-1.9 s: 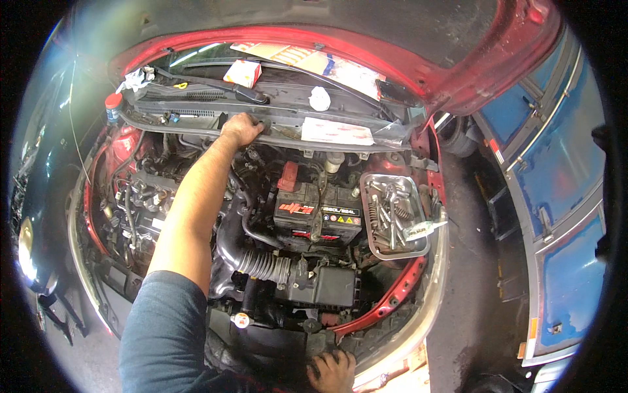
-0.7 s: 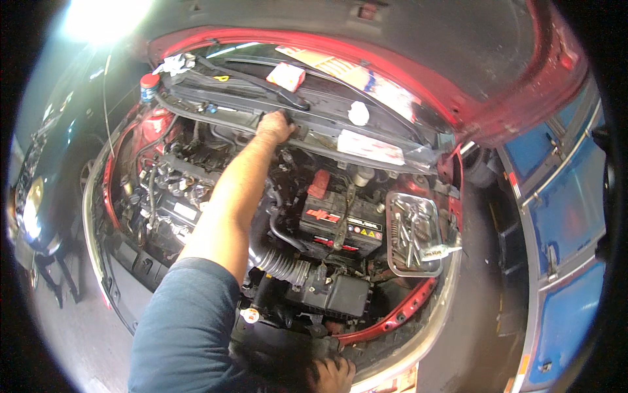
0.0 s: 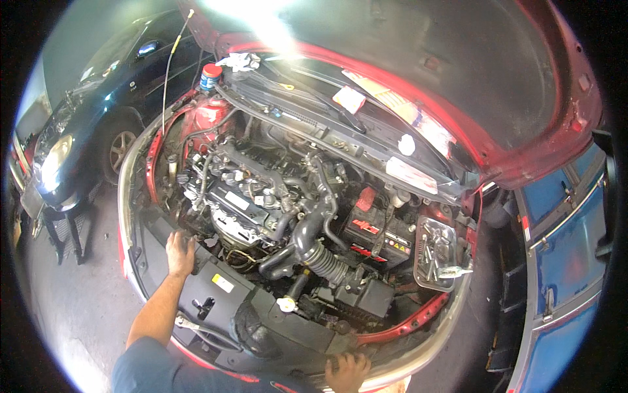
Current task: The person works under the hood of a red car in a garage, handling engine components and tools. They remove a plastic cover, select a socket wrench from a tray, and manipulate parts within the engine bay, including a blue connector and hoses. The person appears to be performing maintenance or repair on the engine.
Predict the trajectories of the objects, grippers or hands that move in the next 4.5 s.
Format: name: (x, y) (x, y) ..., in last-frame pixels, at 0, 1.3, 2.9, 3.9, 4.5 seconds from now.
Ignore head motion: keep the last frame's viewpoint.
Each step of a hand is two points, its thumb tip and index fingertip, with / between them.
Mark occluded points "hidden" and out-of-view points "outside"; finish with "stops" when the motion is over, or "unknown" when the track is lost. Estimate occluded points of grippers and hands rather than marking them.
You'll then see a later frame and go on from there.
metal socket wrench: hidden hidden hidden (374, 339) (440, 252)
left hand: (193, 242)/(185, 233) (161, 237)/(157, 226) (253, 78)/(244, 92) (225, 311)/(230, 309) (209, 357)/(212, 354)
right hand: (328, 363)/(339, 355) (332, 357)/(341, 350) (345, 371)/(350, 366) (363, 353)/(368, 352) (434, 258)/(436, 259)

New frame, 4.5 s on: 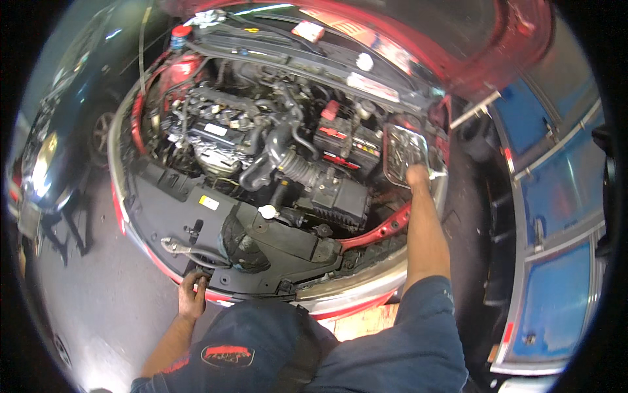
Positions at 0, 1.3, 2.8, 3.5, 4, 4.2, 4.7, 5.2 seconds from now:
left hand: (203, 279)/(205, 277) (131, 247)/(137, 246) (236, 52)/(241, 49) (263, 45)/(268, 46) (247, 55)/(252, 53) (248, 58)/(253, 56) (247, 57)/(250, 52) (225, 52)/(230, 48)
right hand: (408, 166)/(410, 169) (247, 358)/(254, 358) (206, 202)/(220, 199) stops

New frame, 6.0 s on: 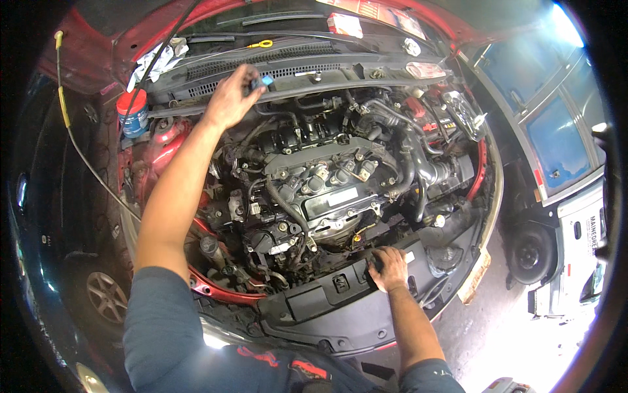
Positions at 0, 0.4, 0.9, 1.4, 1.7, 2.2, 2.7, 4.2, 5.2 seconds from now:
blue and black plastic connector: (260, 84) (263, 236) (273, 233) (273, 234) (272, 232) (272, 224) (278, 229) (272, 256) (275, 262)
left hand: (262, 93)/(254, 79) (269, 238)/(268, 223) (276, 242)/(276, 225) (277, 243)/(275, 225) (275, 241)/(274, 223) (267, 227)/(276, 218) (270, 235)/(275, 221) (272, 265)/(276, 248) (273, 272)/(277, 253)

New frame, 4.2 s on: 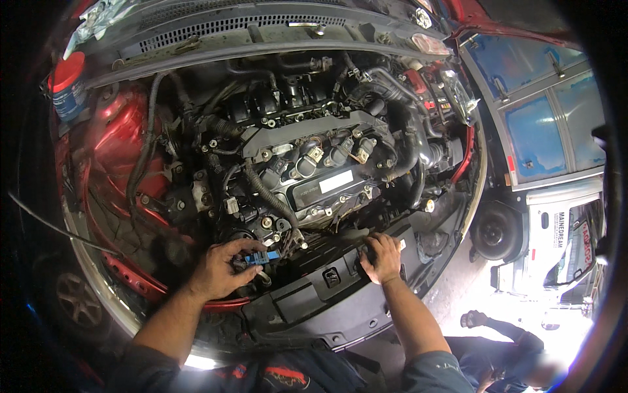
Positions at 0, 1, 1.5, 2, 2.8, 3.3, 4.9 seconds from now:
blue and black plastic connector: (256, 259) (261, 266) (260, 264) (257, 261) (261, 261) (263, 261) (239, 230)
left hand: (258, 272)/(260, 250) (261, 281)/(263, 258) (260, 276)/(260, 256) (258, 275)/(256, 254) (262, 276)/(259, 255) (262, 274)/(260, 252) (245, 246)/(233, 222)

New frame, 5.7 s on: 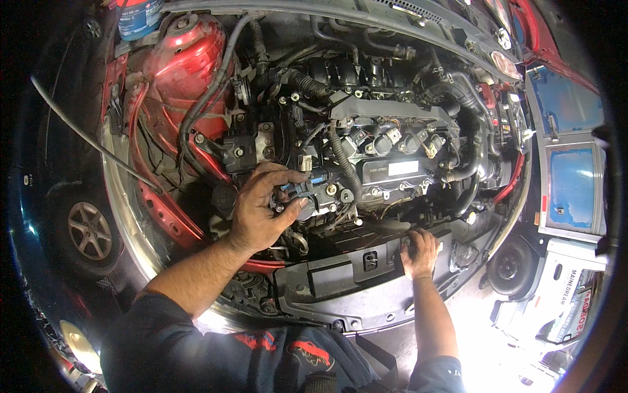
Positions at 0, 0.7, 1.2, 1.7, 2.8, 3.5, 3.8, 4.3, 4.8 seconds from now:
blue and black plastic connector: (301, 188) (311, 193) (281, 171) (300, 189) (303, 207) (309, 223) (311, 246) (320, 255) (316, 263)
left hand: (299, 201)/(300, 178) (297, 195)/(299, 185) (269, 169)/(296, 178) (285, 187)/(292, 175) (300, 222)/(301, 201) (305, 240)/(303, 220) (306, 260)/(303, 247) (305, 268)/(311, 250) (298, 277)/(309, 256)
right hand: (404, 247)/(413, 233) (404, 247)/(412, 233) (405, 247)/(412, 232) (402, 248)/(411, 233) (399, 248)/(408, 232) (398, 255)/(409, 237) (400, 259)/(410, 242) stops

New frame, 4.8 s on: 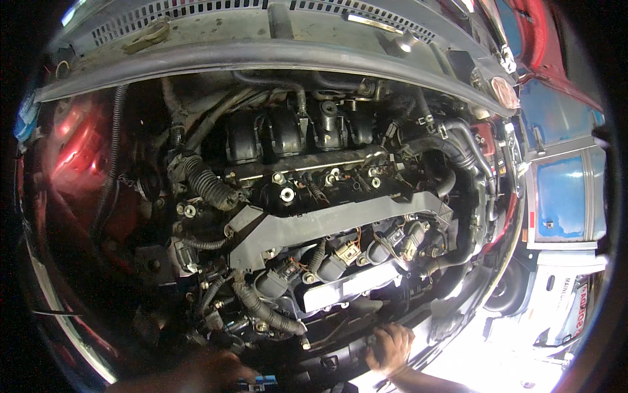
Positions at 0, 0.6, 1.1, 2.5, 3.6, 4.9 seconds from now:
blue and black plastic connector: (262, 380) (258, 359) (256, 338) (258, 343) (286, 326) (276, 325)
left hand: (244, 392)/(253, 376) (257, 373)/(254, 355) (258, 351)/(257, 328) (268, 357)/(267, 331) (296, 350)/(295, 318) (276, 335)/(276, 315)
right hand: (369, 350)/(378, 331) (368, 340)/(377, 321) (369, 329)/(379, 312) (368, 326)/(381, 307) (382, 313)/(398, 293) outside

